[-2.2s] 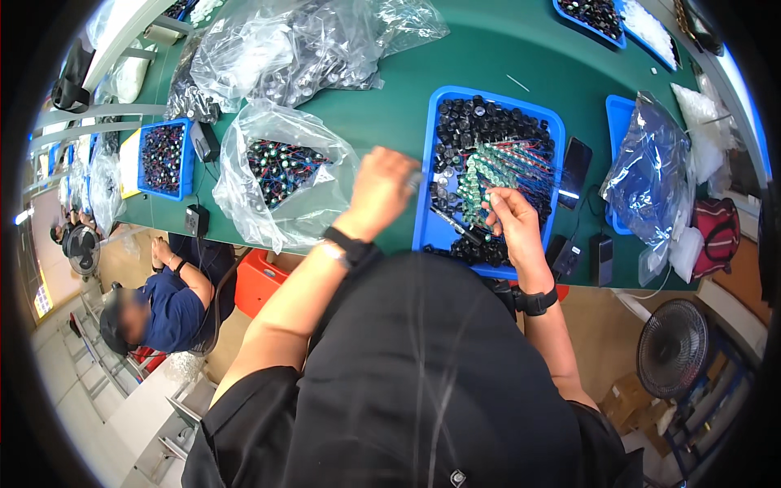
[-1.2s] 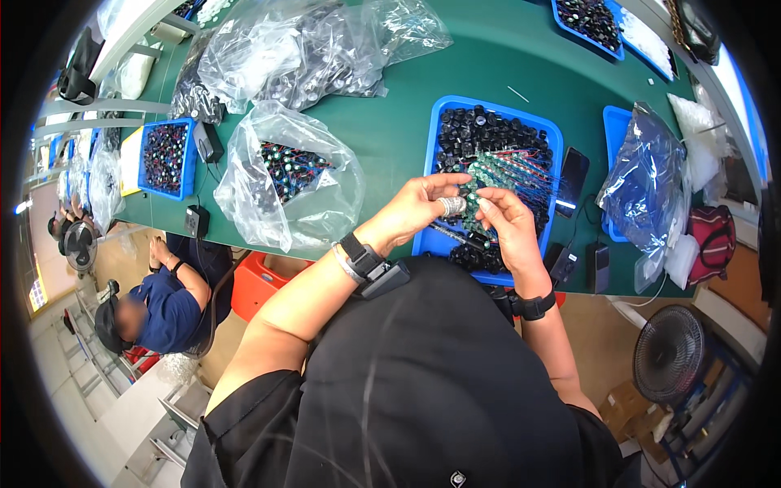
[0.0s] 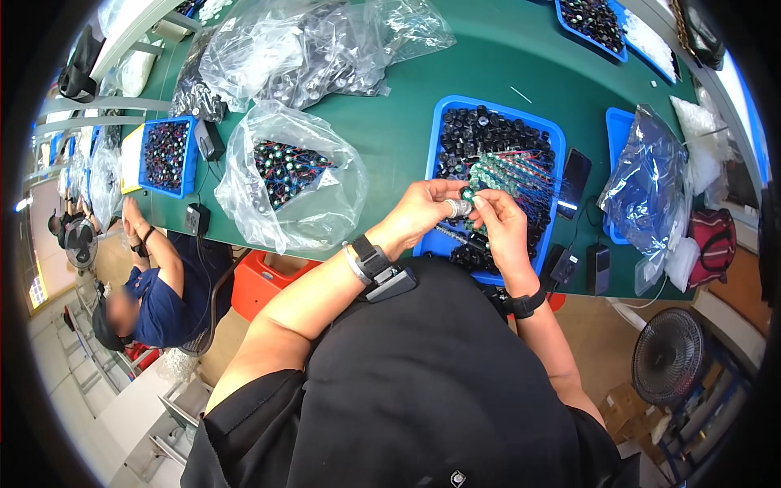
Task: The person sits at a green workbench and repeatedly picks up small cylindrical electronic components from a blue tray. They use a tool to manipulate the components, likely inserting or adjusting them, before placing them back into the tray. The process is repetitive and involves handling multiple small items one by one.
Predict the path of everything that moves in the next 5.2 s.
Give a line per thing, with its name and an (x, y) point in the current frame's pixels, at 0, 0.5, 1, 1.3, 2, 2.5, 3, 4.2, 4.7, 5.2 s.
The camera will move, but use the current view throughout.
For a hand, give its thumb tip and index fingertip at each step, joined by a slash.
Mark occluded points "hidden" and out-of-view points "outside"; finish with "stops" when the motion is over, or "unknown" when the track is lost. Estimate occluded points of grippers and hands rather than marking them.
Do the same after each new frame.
green circuit board strip with wires: (472, 199) (477, 198) (473, 201) (467, 206) (480, 208) (481, 209) (482, 212) (475, 202) stops
small black round cap: (466, 194) (470, 193) (466, 196) (460, 200) (293, 161) hidden hidden hidden hidden hidden
left hand: (460, 207)/(465, 186) (459, 206)/(465, 185) (462, 207)/(465, 188) (459, 202)/(461, 192) (294, 161)/(293, 155) (427, 211)/(434, 198) (293, 156)/(280, 149) (459, 207)/(467, 192) (462, 214)/(464, 189) (462, 213)/(466, 189)
right hand: (477, 199)/(475, 195) (482, 200)/(479, 195) (477, 202)/(474, 199) (468, 210)/(464, 206) (483, 210)/(480, 204) (485, 212)/(481, 205) (486, 216)/(483, 209) (482, 205)/(477, 196) (476, 203)/(474, 200) (477, 204)/(476, 203)

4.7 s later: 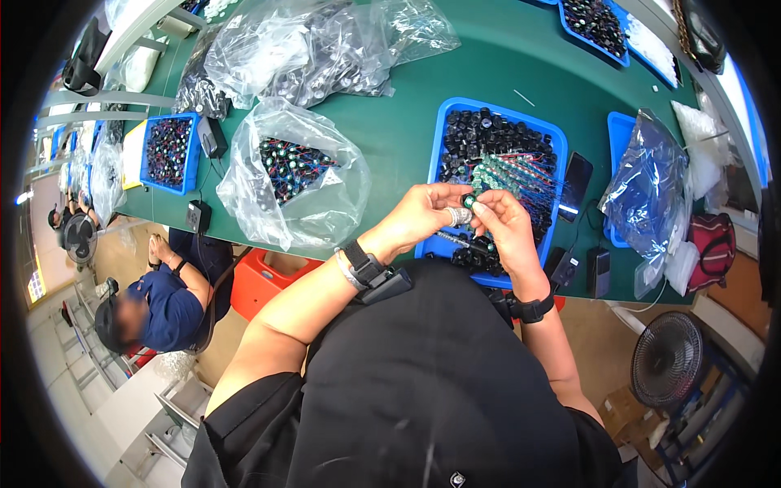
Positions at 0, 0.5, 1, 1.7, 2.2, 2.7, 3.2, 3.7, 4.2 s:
green circuit board strip with wires: (473, 205) (475, 205) (471, 207) (489, 204) (490, 204) (489, 207) (469, 202) (460, 208) hidden
small black round cap: (467, 200) (469, 200) (466, 202) (310, 145) hidden hidden hidden hidden hidden
small black round cap: hidden hidden hidden hidden hidden (446, 190) (461, 197) (453, 203) (420, 186)
left hand: (465, 215)/(467, 191) (465, 213)/(469, 190) (461, 203)/(463, 193) (311, 145)/(311, 140) (338, 159)/(331, 133) (437, 211)/(447, 199) (455, 214)/(463, 189) (451, 213)/(455, 194) (416, 183)/(414, 175)
right hand: (479, 204)/(477, 201) (480, 205)/(479, 204) (471, 209)/(468, 204) (492, 204)/(488, 200) (496, 207)/(492, 202) (494, 212)/(490, 205) (472, 205)/(469, 201) (461, 209)/(462, 206) (426, 202)/(425, 202)

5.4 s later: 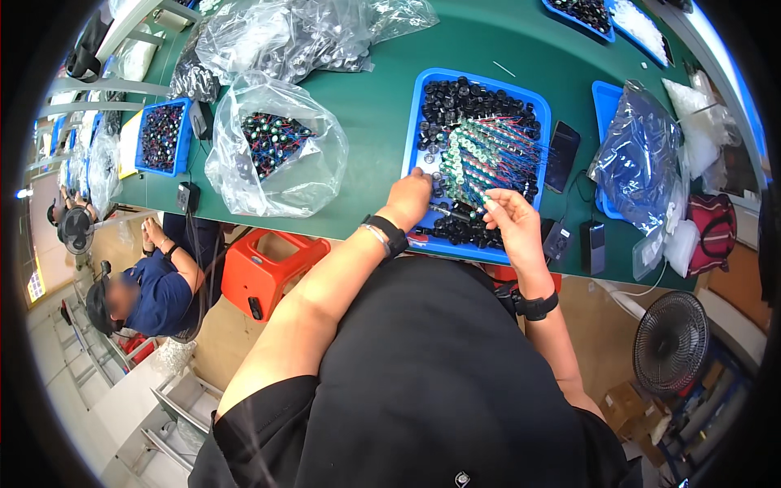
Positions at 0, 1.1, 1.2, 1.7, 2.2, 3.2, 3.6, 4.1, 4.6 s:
green circuit board strip with wires: (486, 198) (445, 184) (446, 183) (450, 184) (444, 188) (447, 186) hidden hidden hidden
small black round cap: hidden (440, 184) (440, 183) (442, 184) (440, 186) (442, 187) (418, 172) (320, 160) hidden
left hand: (423, 191)/(424, 185) (438, 201)/(444, 174) (436, 200)/(443, 175) (445, 196)/(449, 174) (436, 199)/(445, 175) (441, 201)/(446, 178) (420, 173)/(420, 168) (318, 161)/(318, 154) (302, 128)/(291, 111)
right hand: (489, 203)/(487, 194) (449, 188)/(447, 180) (448, 189)/(450, 180) (453, 190)/(454, 179) (453, 193)/(449, 186) (453, 189)/(453, 178) (461, 171)/(464, 162) (455, 193)/(458, 185) (475, 166)/(485, 163)

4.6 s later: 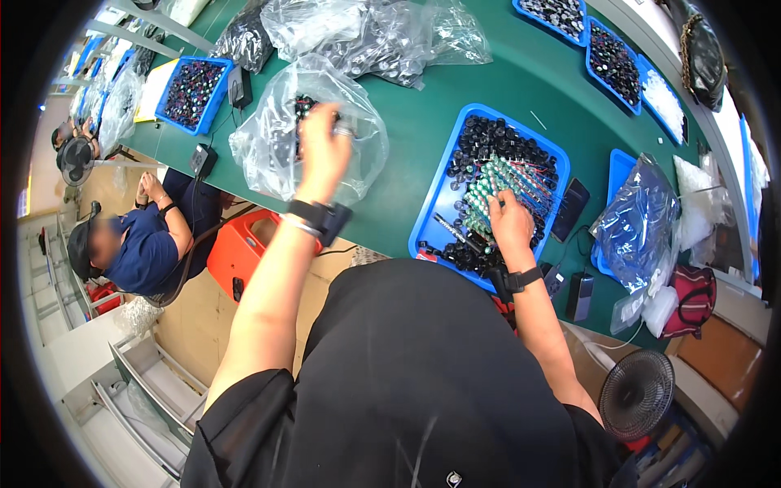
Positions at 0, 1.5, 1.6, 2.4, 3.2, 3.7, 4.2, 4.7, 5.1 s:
green circuit board strip with wires: (498, 195) (516, 210) (515, 209) (509, 217) (494, 211) (476, 208) (477, 207) (473, 207) (469, 211)
small black round cap: hidden (449, 180) (449, 180) (462, 202) (475, 193) (467, 195) stops
left hand: (345, 126)/(340, 107) (448, 212)/(451, 207) (448, 212)/(450, 207) (459, 206)/(461, 198) (469, 194)/(474, 189) (458, 190)/(463, 188) (461, 204)/(464, 184) (463, 209)/(468, 187) (464, 199)/(465, 188)
right hand: (493, 201)/(502, 201) (528, 202)/(507, 203) (527, 201)/(506, 203) (516, 203)/(497, 204) (504, 188)/(481, 193) (480, 204)/(472, 204) (483, 203)/(478, 203) (475, 207)/(475, 207) (470, 208)/(468, 208)

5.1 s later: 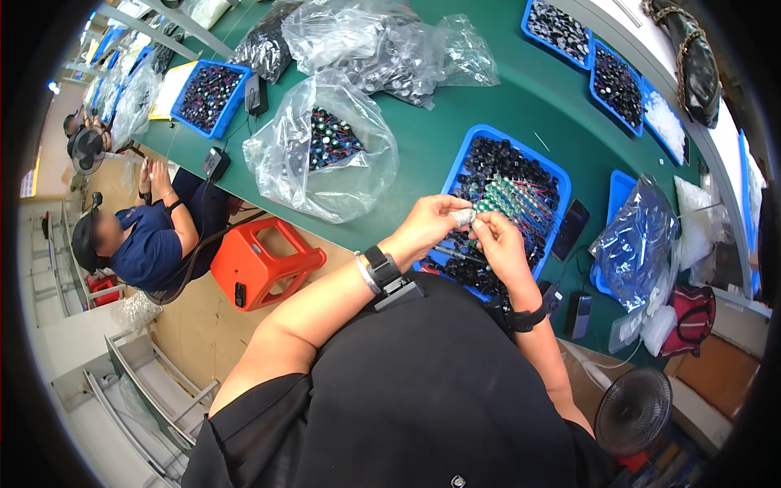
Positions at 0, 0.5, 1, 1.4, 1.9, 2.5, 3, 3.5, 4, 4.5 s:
green circuit board strip with wires: (473, 227) (470, 223) (471, 236) (473, 227) (470, 231) (445, 235) (476, 234) (480, 234) (485, 236) (486, 238)
small black round cap: (471, 213) (470, 206) (467, 211) (467, 216) (464, 219) (453, 194) (447, 199) (437, 200) (445, 205) (442, 206)
left hand: (469, 215)/(471, 205) (461, 211)/(465, 196) (464, 211)/(470, 204) (465, 222)/(469, 211) (460, 223)/(464, 216) (451, 190)/(455, 188) (440, 198)/(447, 193) (433, 199)/(437, 196) (440, 207)/(447, 199) (438, 205)/(443, 197)
right hand: (475, 224)/(473, 224) (473, 219)/(469, 222) (472, 224)/(469, 227) (475, 225)/(471, 226) (473, 233)/(470, 238) (453, 238)/(450, 236) (474, 229)/(466, 226) (479, 224)/(469, 223) (485, 222)/(475, 222) (489, 223)/(477, 222)

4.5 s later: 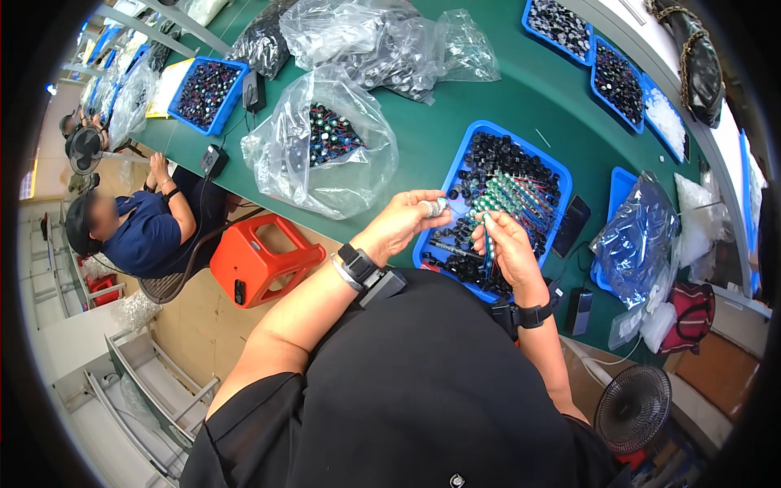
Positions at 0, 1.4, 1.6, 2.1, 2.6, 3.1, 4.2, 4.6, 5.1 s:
green circuit board strip with wires: (487, 234) (480, 229) (477, 229) (468, 225) (468, 229) (451, 241) (434, 228) (438, 237) (431, 238)
left hand: (438, 202)/(443, 194) (467, 233)/(469, 227) (467, 234)/(466, 228) (462, 232)/(462, 227) (452, 236)/(462, 229) (436, 241)/(445, 241) (416, 235)/(427, 230) (416, 243)/(431, 239) (416, 242)/(425, 241)
right hand: (490, 219)/(478, 219) (491, 228)/(488, 229) (488, 229)/(491, 232) (480, 229)/(482, 229) (478, 233)/(479, 233) (459, 243)/(460, 239) (440, 231)/(439, 226) (444, 238)/(442, 236) (436, 232)/(437, 232)

